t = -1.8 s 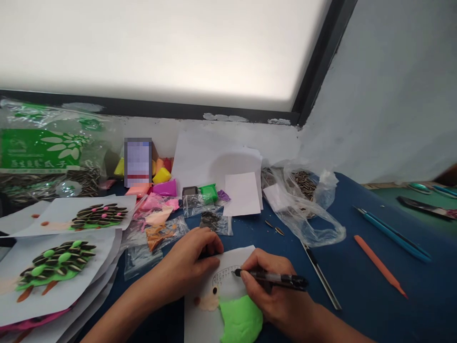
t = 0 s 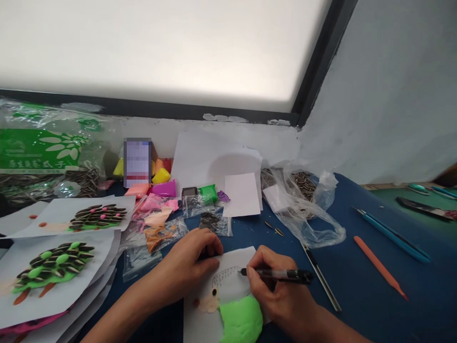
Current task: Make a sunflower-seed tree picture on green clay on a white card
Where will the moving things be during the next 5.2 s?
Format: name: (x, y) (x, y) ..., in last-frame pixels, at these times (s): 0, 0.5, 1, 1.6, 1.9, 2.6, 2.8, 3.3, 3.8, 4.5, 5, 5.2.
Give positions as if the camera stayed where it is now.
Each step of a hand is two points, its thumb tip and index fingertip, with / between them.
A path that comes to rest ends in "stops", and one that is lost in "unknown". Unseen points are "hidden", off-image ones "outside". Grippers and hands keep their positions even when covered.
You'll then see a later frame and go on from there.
black gel pen: (275, 274) (275, 275) (284, 272) (277, 273) (280, 274) (278, 279) (270, 287) (265, 289) (265, 290) (267, 288) (270, 284) (272, 285)
right hand: (251, 266)/(255, 281) (250, 268)/(255, 283) (256, 263)/(261, 280) (253, 265)/(258, 281) (254, 266)/(258, 282) (251, 271)/(254, 286) (243, 281)/(241, 284) (238, 287)/(237, 296) (239, 286)/(239, 297) (243, 282)/(240, 289) (245, 278)/(245, 289) (247, 279)/(246, 290)

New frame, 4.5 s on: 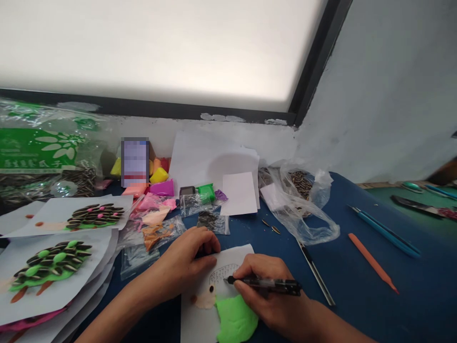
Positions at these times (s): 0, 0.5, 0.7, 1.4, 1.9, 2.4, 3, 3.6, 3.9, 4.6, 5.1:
black gel pen: (263, 284) (266, 280) (268, 281) (270, 278) (271, 275) (275, 272) (278, 270) (277, 270) (278, 272) (260, 287) (261, 288)
right hand: (240, 279)/(237, 285) (242, 274)/(241, 286) (243, 275)/(243, 286) (246, 272)/(248, 285) (248, 268)/(251, 284) (252, 266)/(256, 281) (253, 264)/(257, 280) (253, 264)/(257, 279) (253, 267)/(256, 283) (236, 284)/(235, 295) (237, 283)/(237, 296)

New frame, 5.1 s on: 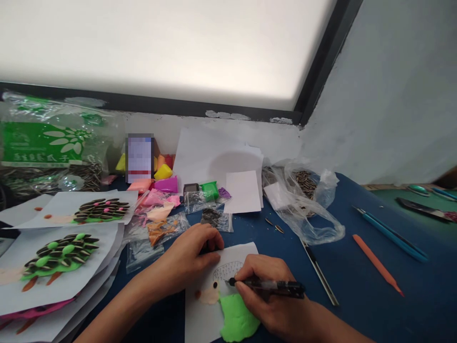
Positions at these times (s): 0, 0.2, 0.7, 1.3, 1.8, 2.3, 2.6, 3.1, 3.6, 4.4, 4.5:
black gel pen: (265, 286) (265, 287) (263, 288) (264, 285) (268, 280) (268, 282) (267, 283) (274, 273) (269, 276) (271, 279) (275, 274)
right hand: (241, 280)/(241, 293) (238, 284)/(240, 295) (238, 285)/(240, 298) (239, 281)/(241, 294) (244, 273)/(245, 287) (242, 276)/(246, 292) (242, 277)/(244, 290) (249, 268)/(252, 284) (246, 270)/(247, 285) (247, 274)/(248, 288) (250, 269)/(253, 283)

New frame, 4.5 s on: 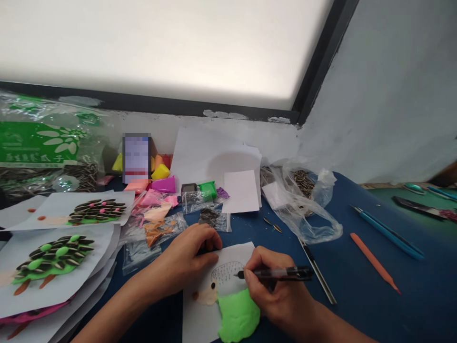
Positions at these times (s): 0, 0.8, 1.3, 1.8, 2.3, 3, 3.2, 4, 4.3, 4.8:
right hand: (248, 269)/(251, 283) (248, 271)/(252, 285) (247, 273)/(250, 288) (250, 266)/(253, 281) (251, 267)/(255, 283) (253, 265)/(257, 281) (254, 264)/(257, 280) (252, 266)/(256, 282) (253, 267)/(257, 283) (255, 263)/(260, 279)

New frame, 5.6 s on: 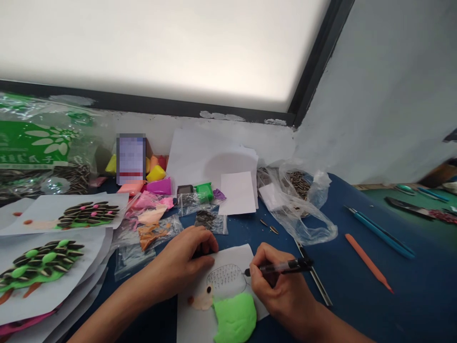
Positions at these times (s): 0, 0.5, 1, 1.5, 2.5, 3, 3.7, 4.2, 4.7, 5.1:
black gel pen: (277, 268) (276, 268) (273, 271) (278, 269) (280, 270) (268, 278) (257, 285) (258, 284) (260, 279) (261, 280)
white card with green clay and hedgehog drawing: (219, 298) (219, 298) (219, 298) (219, 298) (220, 299) (221, 289) stops
left hand: (210, 257)/(214, 255) (209, 257)/(213, 256) (211, 256)/(213, 255) (211, 256)/(214, 256) (207, 252)/(210, 256) (213, 245)/(215, 252) (214, 244)/(215, 252) stops
right hand: (253, 264)/(259, 279) (252, 266)/(258, 280) (249, 269)/(255, 284) (253, 266)/(258, 280) (254, 266)/(257, 283) (239, 271)/(242, 287) (231, 281)/(231, 292) (233, 279)/(235, 293) stops

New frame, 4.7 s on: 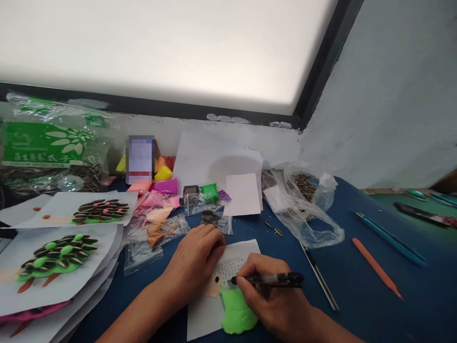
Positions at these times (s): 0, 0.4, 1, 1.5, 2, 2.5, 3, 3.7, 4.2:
black gel pen: (266, 280) (266, 282) (268, 275) (276, 271) (271, 274) (279, 269) stops
right hand: (241, 275)/(244, 291) (241, 277)/(243, 293) (244, 270)/(247, 287) (251, 266)/(254, 284) (248, 268)/(251, 284) (253, 265)/(257, 282) (251, 267)/(255, 284) (255, 264)/(260, 281) (254, 266)/(260, 281)

